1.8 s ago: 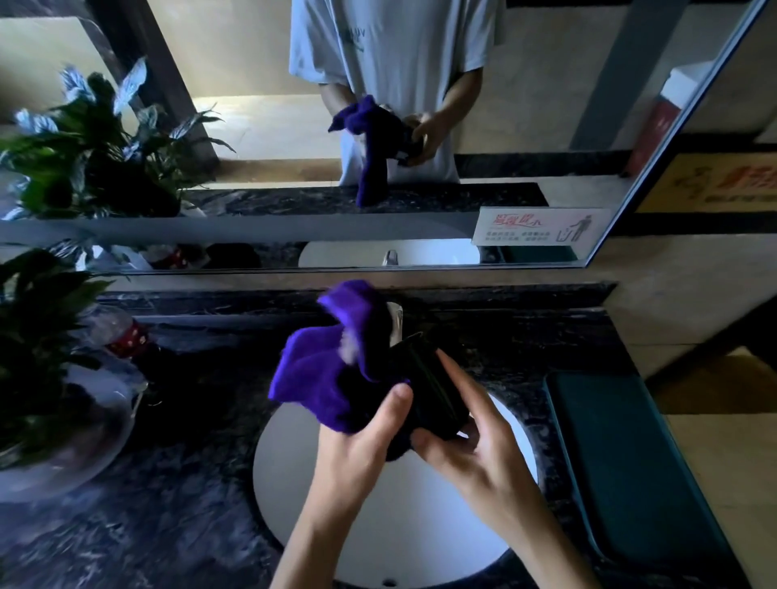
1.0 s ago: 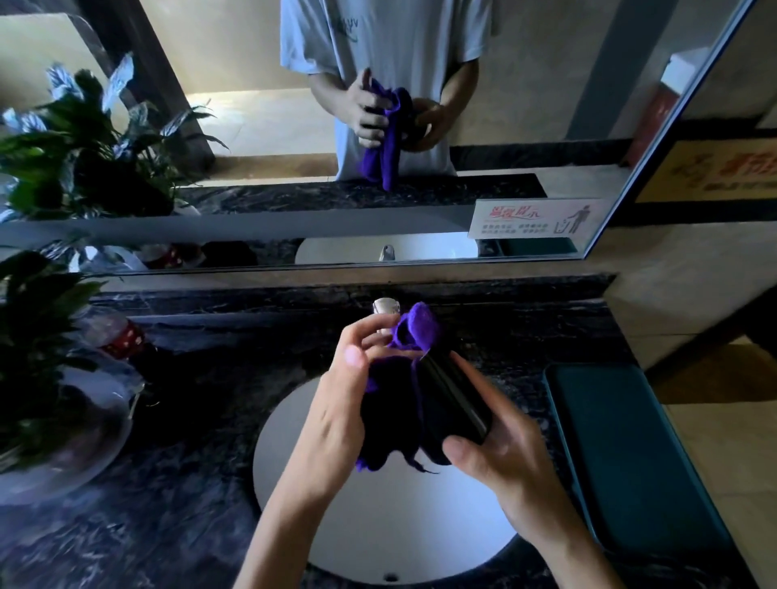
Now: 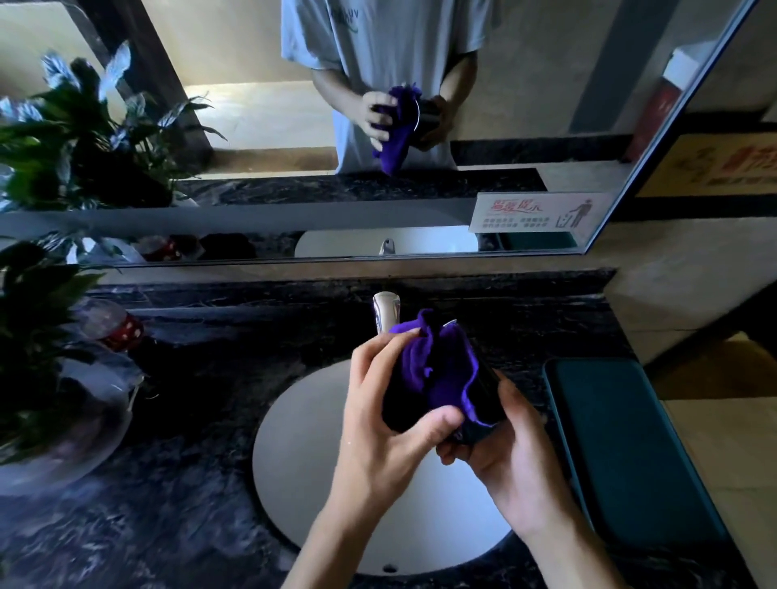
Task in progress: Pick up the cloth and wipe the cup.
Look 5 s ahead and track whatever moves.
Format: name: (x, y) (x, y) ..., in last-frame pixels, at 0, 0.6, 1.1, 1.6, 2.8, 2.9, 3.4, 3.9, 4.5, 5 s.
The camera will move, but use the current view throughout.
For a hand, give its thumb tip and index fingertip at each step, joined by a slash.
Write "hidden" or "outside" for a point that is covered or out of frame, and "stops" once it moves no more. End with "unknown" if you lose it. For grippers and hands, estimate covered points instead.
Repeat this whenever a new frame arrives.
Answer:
purple cloth: (427, 374) (400, 360) (427, 387) (412, 445) (401, 447) (423, 465) (418, 463) (397, 460) (408, 473) (410, 416)
dark green metal cup: (476, 389) (450, 403) (484, 411) (449, 395) (438, 390) (445, 400) (455, 401) (434, 407) (436, 406) (451, 400)
left hand: (454, 390)/(424, 335) (409, 342)/(416, 372) (483, 467)/(451, 397) (469, 419)/(453, 402) (449, 396)/(443, 412) (466, 432)/(459, 442) (474, 423)/(470, 415) (452, 420)/(449, 427) (450, 442)/(433, 449) (445, 423)/(431, 379)
right hand: (492, 379)/(441, 368) (480, 402)/(452, 360) (494, 373)/(475, 421) (490, 374)/(453, 337) (448, 390)/(438, 360) (472, 375)/(452, 372) (470, 391)/(457, 369) (446, 397)/(435, 378) (457, 373)/(439, 376) (470, 355)/(439, 382)

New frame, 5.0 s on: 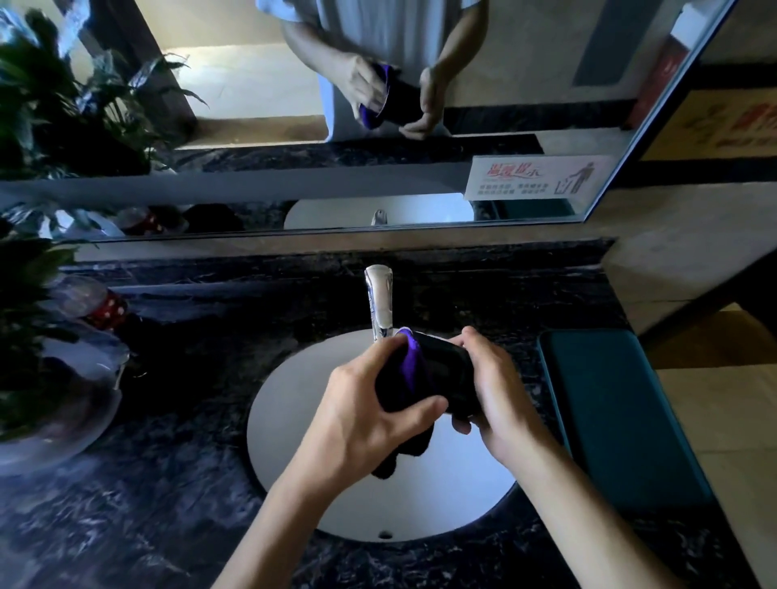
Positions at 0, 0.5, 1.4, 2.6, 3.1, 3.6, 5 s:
purple cloth: (401, 391) (392, 388) (380, 381) (382, 401) (378, 390) (370, 396) (373, 362)
dark green metal cup: (443, 374) (433, 377) (411, 362) (422, 382) (413, 371) (405, 376) (414, 341)
left hand: (436, 397)/(422, 353) (441, 395)/(434, 383) (420, 402)/(407, 388) (428, 413)/(419, 398) (421, 396)/(422, 385) (414, 407)/(409, 391) (401, 349)/(403, 328)
right hand: (463, 328)/(431, 355) (448, 332)/(434, 340) (426, 313)/(427, 342) (423, 328)/(424, 353) (419, 331)/(414, 344) (406, 337)/(407, 351) (439, 332)/(427, 312)

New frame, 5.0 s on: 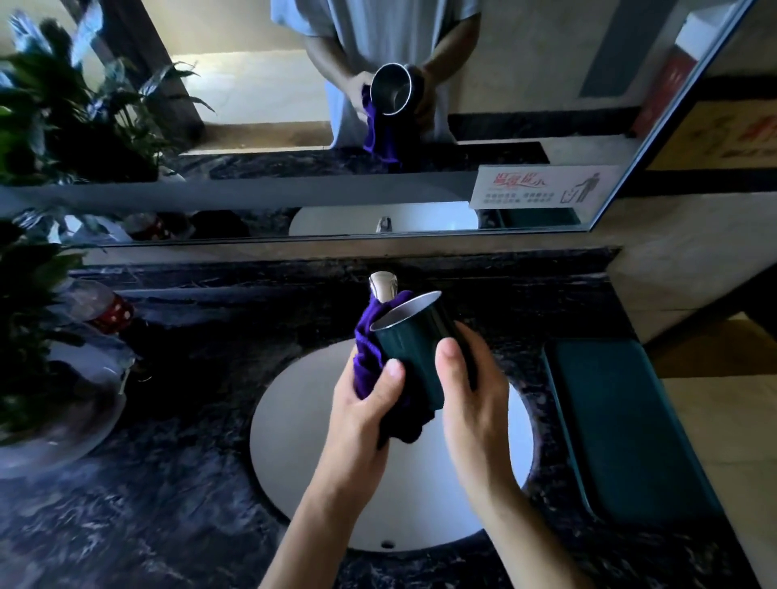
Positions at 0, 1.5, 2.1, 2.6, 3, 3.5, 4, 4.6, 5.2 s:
purple cloth: (379, 370) (456, 346) (444, 351) (450, 356) (459, 362) (466, 384) (459, 358) (475, 392) (448, 379)
dark green metal cup: (420, 350) (397, 333) (392, 347) (398, 362) (416, 380) (423, 408) (417, 382) (427, 416) (426, 369)
left hand: (408, 358)/(409, 337) (409, 332)/(397, 293) (400, 336)/(414, 331) (372, 337)/(395, 328) (451, 376)/(433, 342) (462, 425)/(450, 361) (457, 398)/(414, 316) (458, 409)/(449, 330) (451, 389)/(413, 314)
right hand: (445, 341)/(433, 321) (415, 359)/(413, 315) (408, 357)/(407, 321) (418, 366)/(408, 354) (467, 322)/(425, 316) (450, 363)/(427, 365) (449, 336)/(426, 338) (464, 339)/(442, 366) (439, 326)/(423, 338)

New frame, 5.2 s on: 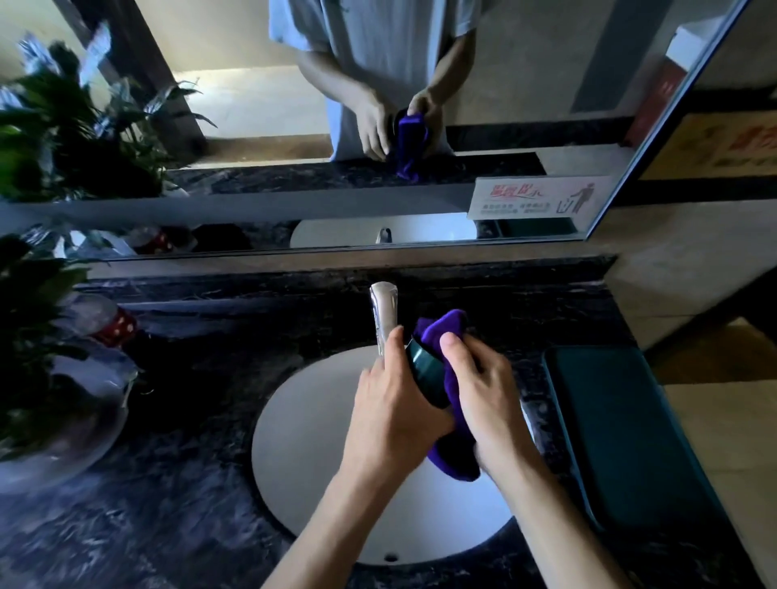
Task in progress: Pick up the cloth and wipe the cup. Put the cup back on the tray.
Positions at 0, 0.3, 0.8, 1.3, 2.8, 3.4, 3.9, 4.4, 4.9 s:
purple cloth: (449, 389) (473, 397) (450, 362) (450, 376) (532, 548) (505, 579) outside outside outside
dark green metal cup: (427, 379) (433, 403) (410, 352) (410, 363) (440, 425) (470, 486) (477, 510) (491, 519) (537, 512)
left hand: (452, 399)/(413, 325) (466, 402)/(458, 358) (441, 345)/(432, 346) (410, 324)/(418, 323) (454, 418)/(454, 388) (493, 473)/(460, 440) (503, 500)/(466, 463) (524, 517)/(478, 473) (568, 538)/(523, 481)
right hand: (440, 336)/(423, 348) (462, 332)/(438, 362) (437, 353)/(428, 332) (420, 357)/(418, 335) (539, 435)/(483, 435) outside/(461, 576) outside outside/(476, 567) (536, 556)/(542, 460)

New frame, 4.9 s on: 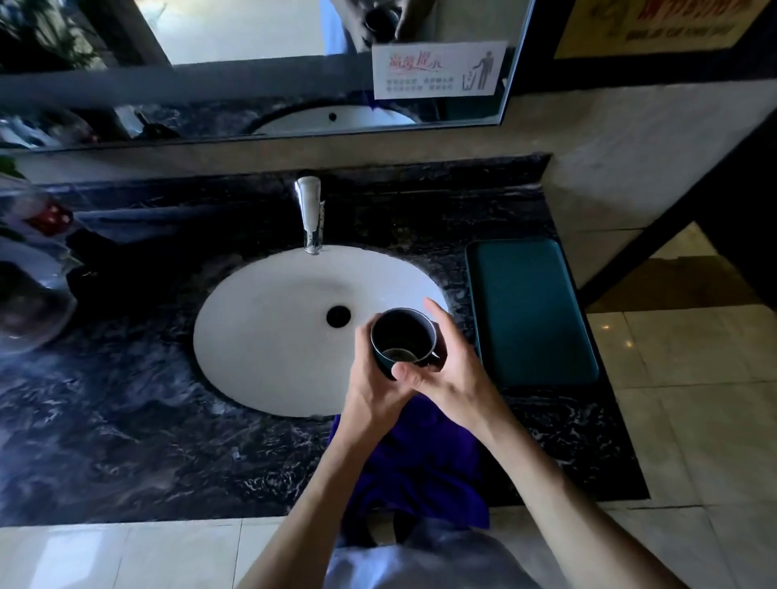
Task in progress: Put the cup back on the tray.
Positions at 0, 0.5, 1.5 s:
dark green metal cup: (403, 342) (494, 310) (537, 293)
left hand: (428, 363)/(393, 318) (456, 420)/(428, 364) (453, 456)/(431, 406)
right hand: (393, 370)/(418, 307) (476, 328)/(509, 290) (514, 306)/(560, 283)

